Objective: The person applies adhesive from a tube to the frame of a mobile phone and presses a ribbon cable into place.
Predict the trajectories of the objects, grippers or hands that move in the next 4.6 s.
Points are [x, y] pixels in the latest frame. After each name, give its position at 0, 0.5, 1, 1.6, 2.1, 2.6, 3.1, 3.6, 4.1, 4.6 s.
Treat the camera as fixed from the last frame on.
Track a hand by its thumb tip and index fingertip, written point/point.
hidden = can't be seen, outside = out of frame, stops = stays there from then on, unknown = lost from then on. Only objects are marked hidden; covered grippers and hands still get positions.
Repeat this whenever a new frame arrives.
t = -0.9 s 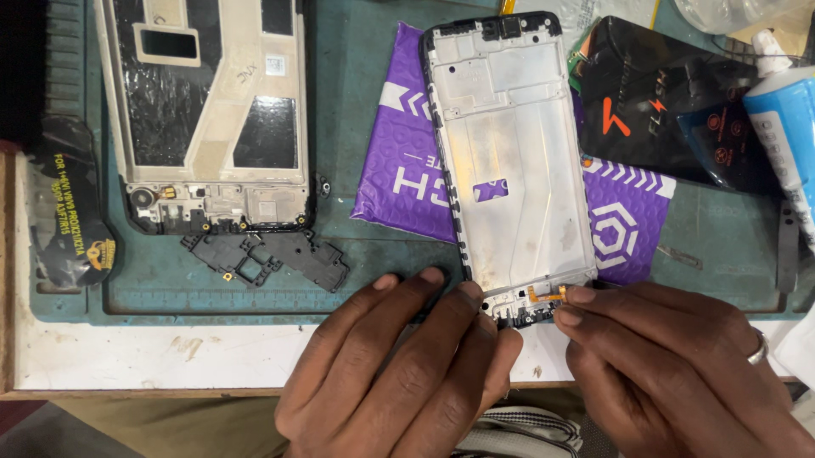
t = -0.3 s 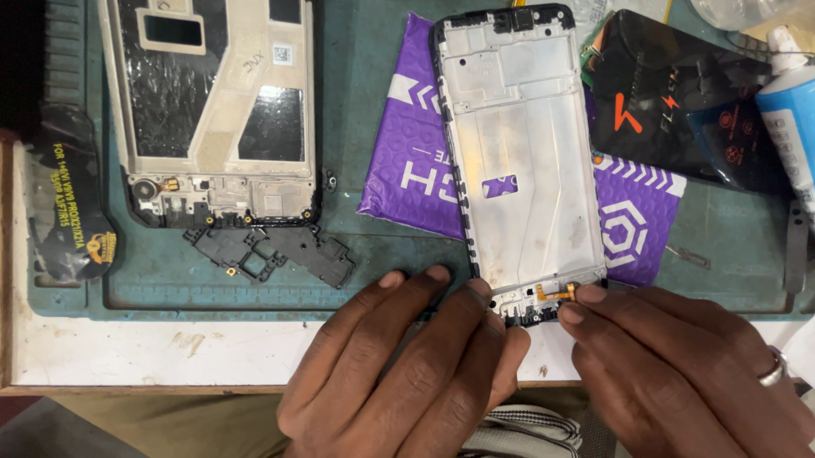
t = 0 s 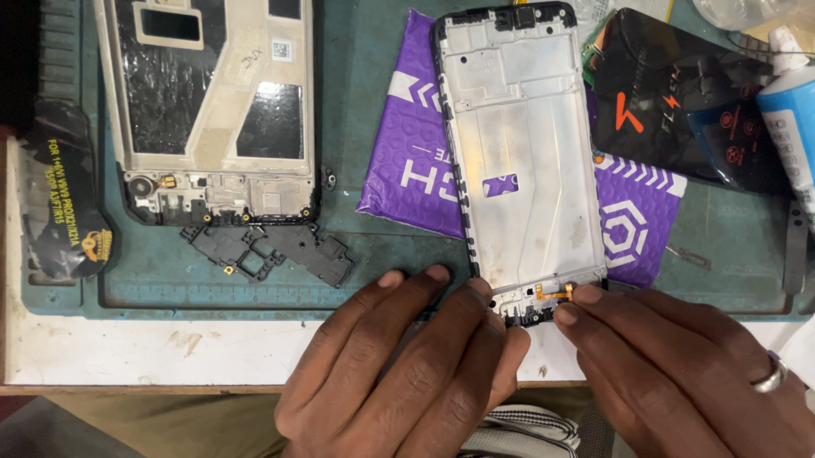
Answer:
small orange ribbon cable: [554, 294] [553, 294] [549, 292] [547, 291] [543, 289] [543, 289] [541, 293] [536, 294] [540, 291] [559, 305]
left hand: [525, 334]/[494, 324] [523, 332]/[492, 321] [524, 345]/[501, 331] [511, 340]/[510, 317] [511, 344]/[508, 320] [506, 345]/[509, 321] [509, 348]/[507, 324] [507, 349]/[503, 322] [510, 345]/[505, 317] [515, 337]/[511, 321]
right hand: [577, 345]/[569, 316] [576, 342]/[568, 312] [577, 345]/[566, 311] [579, 344]/[564, 309] [576, 343]/[562, 310] [581, 360]/[561, 310] [577, 350]/[561, 310] [574, 341]/[554, 304] [586, 342]/[572, 314] [636, 317]/[663, 306]

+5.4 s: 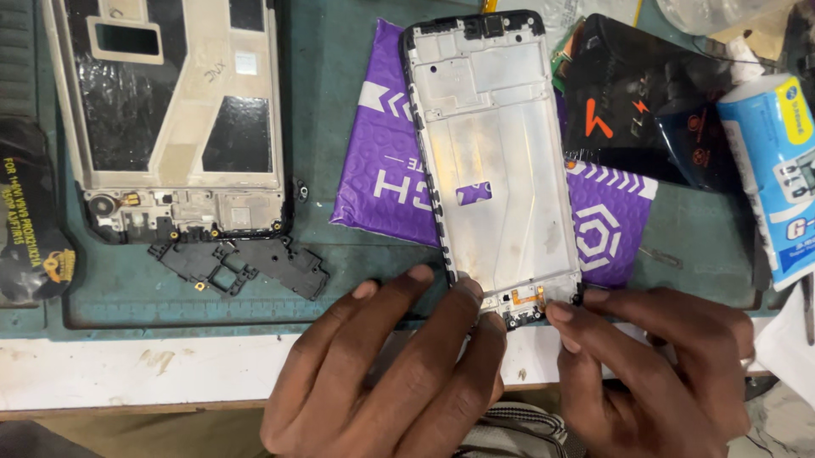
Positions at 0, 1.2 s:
left hand: [496, 348]/[488, 321] [498, 351]/[507, 318]

